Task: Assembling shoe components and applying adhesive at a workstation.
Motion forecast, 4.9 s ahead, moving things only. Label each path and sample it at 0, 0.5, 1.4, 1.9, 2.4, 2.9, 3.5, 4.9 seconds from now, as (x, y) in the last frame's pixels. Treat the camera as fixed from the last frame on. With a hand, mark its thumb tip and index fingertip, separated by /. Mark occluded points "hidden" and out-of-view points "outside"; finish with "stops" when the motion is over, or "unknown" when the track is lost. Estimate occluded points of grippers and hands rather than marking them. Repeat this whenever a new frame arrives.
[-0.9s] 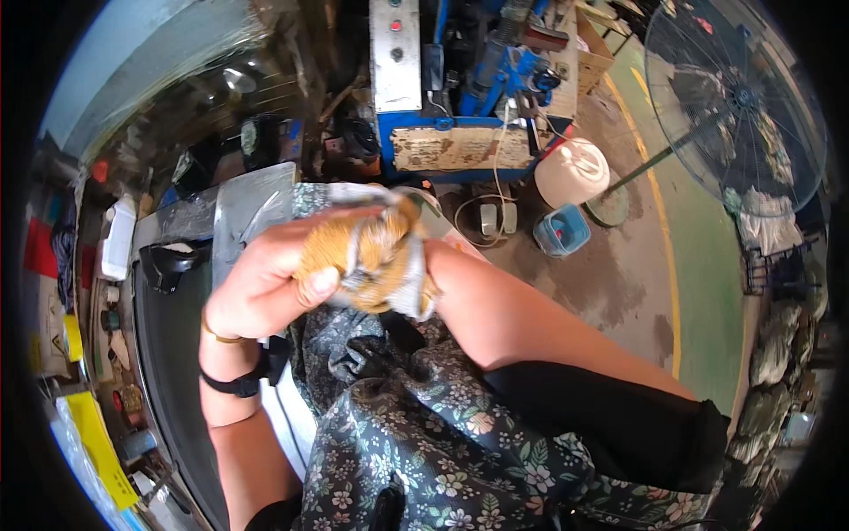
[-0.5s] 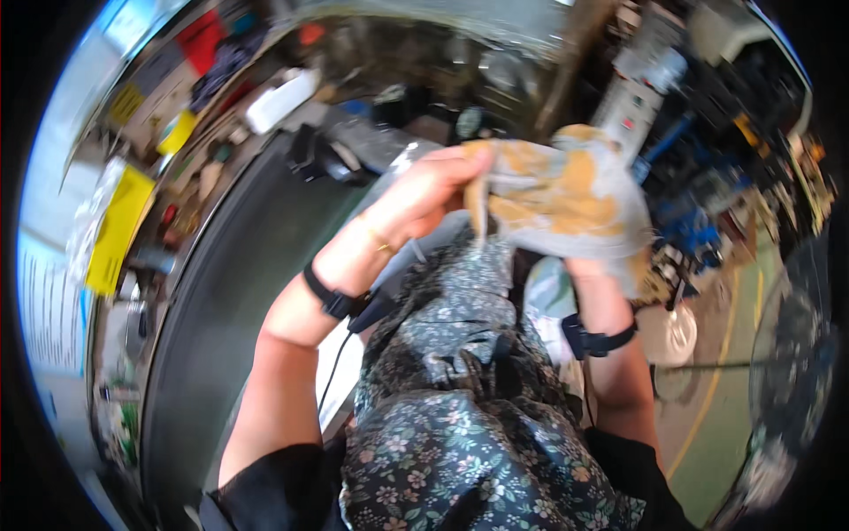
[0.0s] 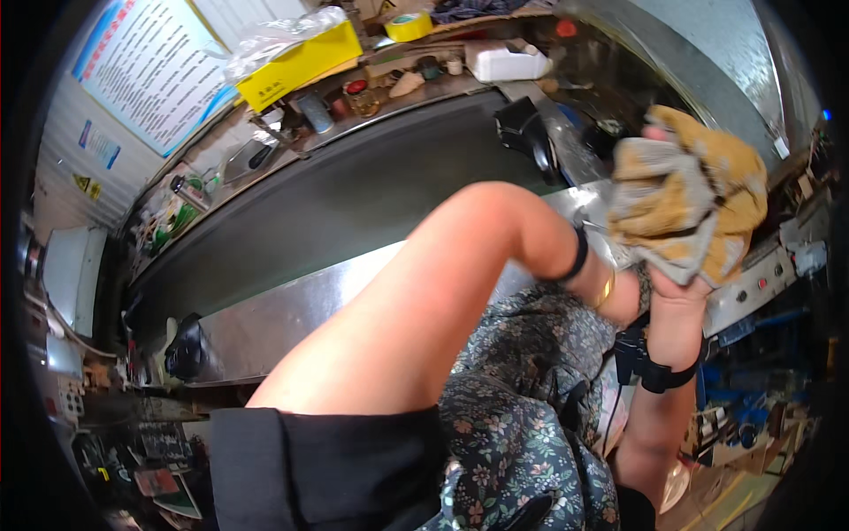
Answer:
yellow and grey cloth: (687, 196) (308, 383) (559, 259) (573, 250) (619, 453) (668, 526) hidden hidden
black shoe with white sole: (527, 134) (527, 134) (527, 134) (527, 134) (527, 134) (527, 134) (527, 134) (639, 285)
left hand: (619, 315)/(624, 311) (618, 347)/(630, 340) (630, 321)/(641, 319) (635, 295)/(643, 302) (587, 319)/(595, 317) (588, 333)/(595, 333) (713, 329)/(728, 300) (575, 343)/(605, 273)
right hand: (725, 201)/(675, 143) (399, 451)/(291, 378) (559, 263)/(553, 247) (578, 270)/(580, 235) (622, 461)/(626, 446) (660, 529)/(657, 528) (644, 400)/(656, 364) (685, 264)/(692, 241)

